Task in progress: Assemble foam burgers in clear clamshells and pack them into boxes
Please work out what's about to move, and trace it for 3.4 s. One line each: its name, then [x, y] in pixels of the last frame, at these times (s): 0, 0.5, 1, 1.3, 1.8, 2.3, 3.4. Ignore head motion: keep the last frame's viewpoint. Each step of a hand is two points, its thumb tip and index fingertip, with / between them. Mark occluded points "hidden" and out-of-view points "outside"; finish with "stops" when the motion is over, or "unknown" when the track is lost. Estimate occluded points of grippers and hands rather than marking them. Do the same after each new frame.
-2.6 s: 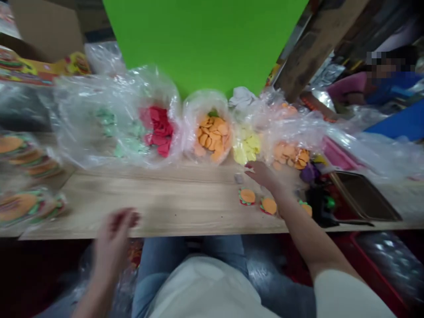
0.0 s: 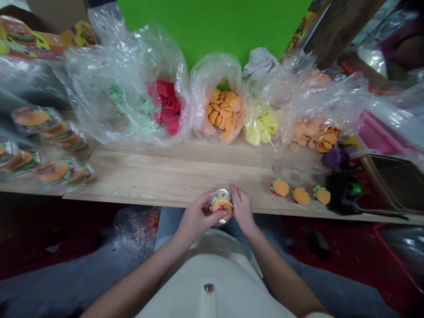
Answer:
foam burger in clear clamshell: [221, 207] [219, 178] [208, 185] [209, 191] [206, 241] [212, 250] [224, 205]
left hand: [224, 213]/[221, 194] [222, 184]/[210, 169] [210, 188]/[205, 174] [208, 194]/[201, 182] [200, 233]/[201, 228] [208, 244]/[210, 238] [218, 194]/[221, 186]
right hand: [233, 186]/[233, 201] [235, 174]/[224, 179] [221, 175]/[222, 187] [228, 188]/[223, 196] [215, 232]/[219, 241] [220, 249]/[225, 251] [241, 206]/[236, 213]

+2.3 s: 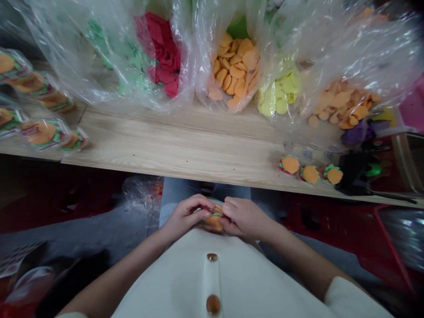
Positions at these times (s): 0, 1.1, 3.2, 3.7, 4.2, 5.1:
foam burger in clear clamshell: [213, 219] [226, 179] [234, 146] [222, 149] [211, 149] [208, 146]
left hand: [210, 214]/[212, 209] [223, 166]/[226, 159] [235, 141]/[243, 140] [220, 144]/[223, 141] [206, 145]/[206, 140] [205, 142]/[201, 136]
right hand: [221, 219]/[227, 220] [246, 180]/[240, 187] unknown

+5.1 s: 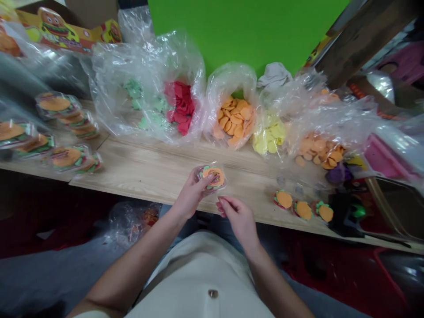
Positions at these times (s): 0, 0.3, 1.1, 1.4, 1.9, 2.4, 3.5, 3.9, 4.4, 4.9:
foam burger in clear clamshell: [213, 178] [210, 179] [125, 158] stops
foam burger in clear clamshell: [284, 200] [284, 200] [284, 200] [272, 200] [237, 189] [236, 192] [223, 208] [226, 205] [221, 199] [220, 198]
left hand: [213, 176]/[209, 170] [211, 180]/[207, 173] [198, 196]/[197, 193] [262, 199]/[261, 200] [229, 184]/[228, 188] [230, 185]/[227, 190] [227, 211]/[222, 195] [228, 210]/[224, 193] [227, 202]/[221, 188] [223, 199]/[215, 186]
right hand: [224, 201]/[221, 202] [212, 197]/[208, 200] [292, 177]/[287, 175] [282, 172]/[283, 173] [242, 208]/[245, 186] [240, 172]/[240, 183] [238, 189]/[234, 200] [234, 183]/[236, 198] [238, 185]/[232, 197] [240, 181]/[234, 193]

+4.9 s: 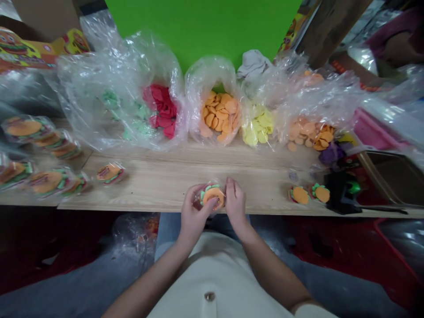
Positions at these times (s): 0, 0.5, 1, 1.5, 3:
foam burger in clear clamshell: [213, 197] [219, 217] [210, 253] [211, 262] [213, 261]
left hand: [214, 198]/[205, 186] [212, 215]/[208, 208] [200, 246]/[206, 241] [214, 252]/[221, 247] [216, 249]/[217, 248]
right hand: [230, 177]/[226, 190] [224, 192]/[228, 205] [219, 247]/[220, 250] [220, 256]/[225, 262] [223, 258]/[223, 257]

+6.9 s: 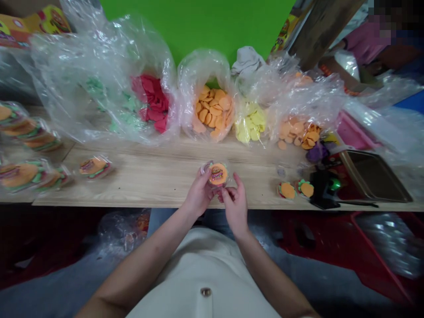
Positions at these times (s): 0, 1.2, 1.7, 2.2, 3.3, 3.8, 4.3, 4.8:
foam burger in clear clamshell: [218, 175] outside outside hidden hidden hidden hidden hidden
foam burger in clear clamshell: [286, 190] [286, 190] [286, 190] [286, 190] [242, 186] [239, 201] [214, 238] [212, 218]
left hand: [211, 170]/[214, 164] outside unknown

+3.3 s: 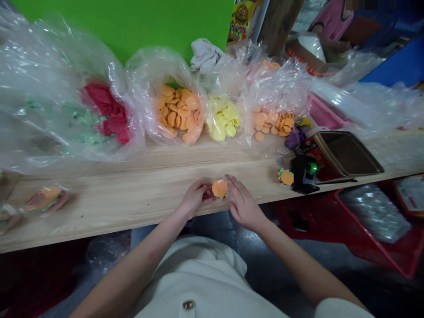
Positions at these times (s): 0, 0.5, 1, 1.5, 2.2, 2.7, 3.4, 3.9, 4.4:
foam burger in clear clamshell: [220, 188] [218, 205] [194, 250] [191, 228] [187, 248] [184, 221] [183, 203] [183, 214] [177, 242]
left hand: [209, 185]/[210, 186] [207, 200]/[208, 200] [182, 254]/[187, 241] [189, 242]/[186, 219] [176, 244]/[178, 239] [183, 231]/[173, 214] [173, 225]/[168, 225] [166, 231]/[162, 229] [157, 241]/[160, 242]
right hand: [231, 203]/[227, 181] [217, 177]/[219, 188] [185, 217]/[192, 231] [201, 207]/[203, 222] [186, 219]/[190, 232] [195, 203]/[194, 216] [195, 184]/[193, 199] [193, 188]/[193, 199] [185, 218]/[187, 231]

